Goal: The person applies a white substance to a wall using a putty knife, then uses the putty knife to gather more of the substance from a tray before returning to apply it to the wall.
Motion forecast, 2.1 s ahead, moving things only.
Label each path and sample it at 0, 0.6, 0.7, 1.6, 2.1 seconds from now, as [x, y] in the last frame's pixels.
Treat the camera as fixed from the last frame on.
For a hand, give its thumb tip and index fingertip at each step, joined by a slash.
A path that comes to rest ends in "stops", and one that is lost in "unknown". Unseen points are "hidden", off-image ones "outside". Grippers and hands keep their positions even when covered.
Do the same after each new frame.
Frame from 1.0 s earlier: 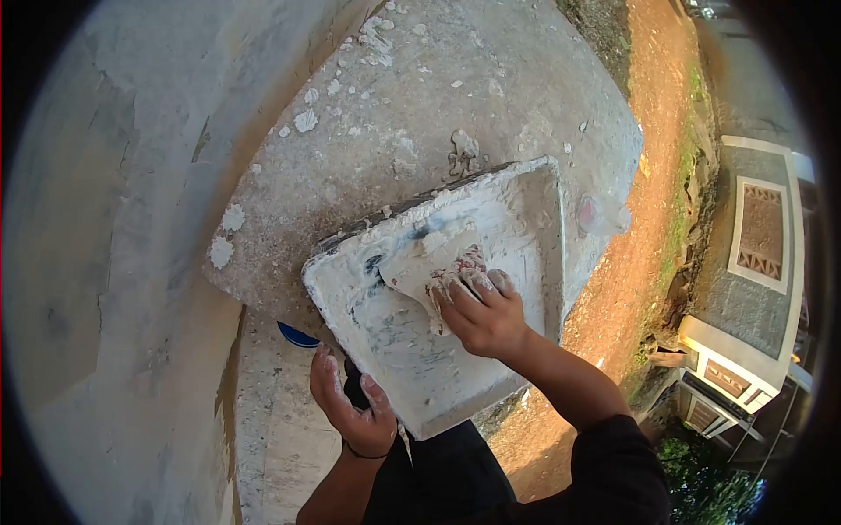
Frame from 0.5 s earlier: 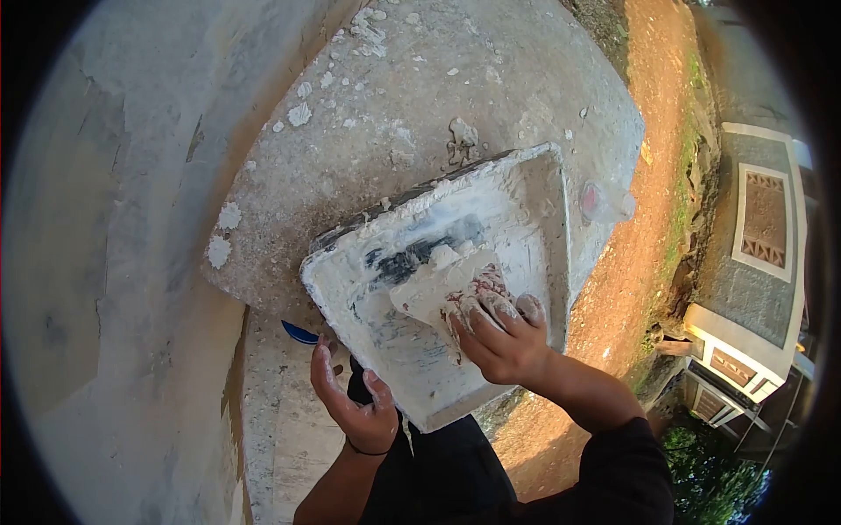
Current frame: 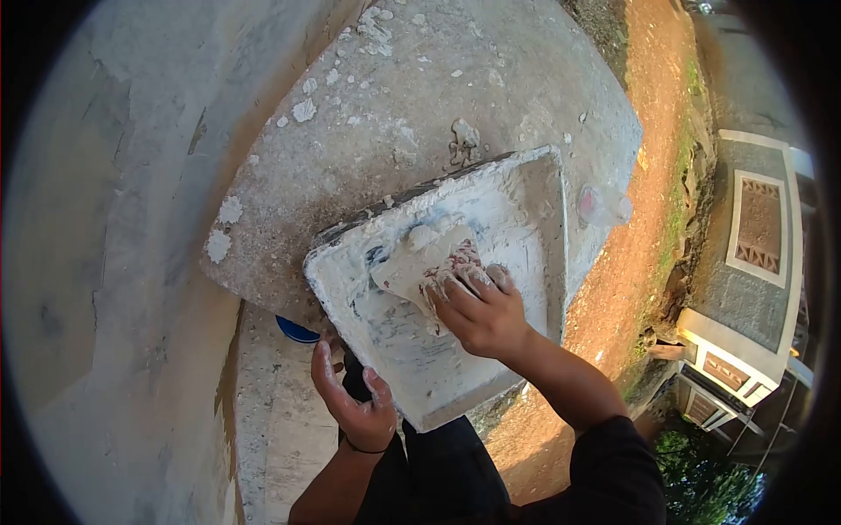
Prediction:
wide plaster-covered putty knife: [427, 269] [464, 254] [469, 259] [449, 274] [438, 259]
right hand: [447, 315]/[432, 293] [488, 278]/[490, 256] [493, 282]/[495, 267] [473, 327]/[454, 301] [470, 306]/[449, 279]

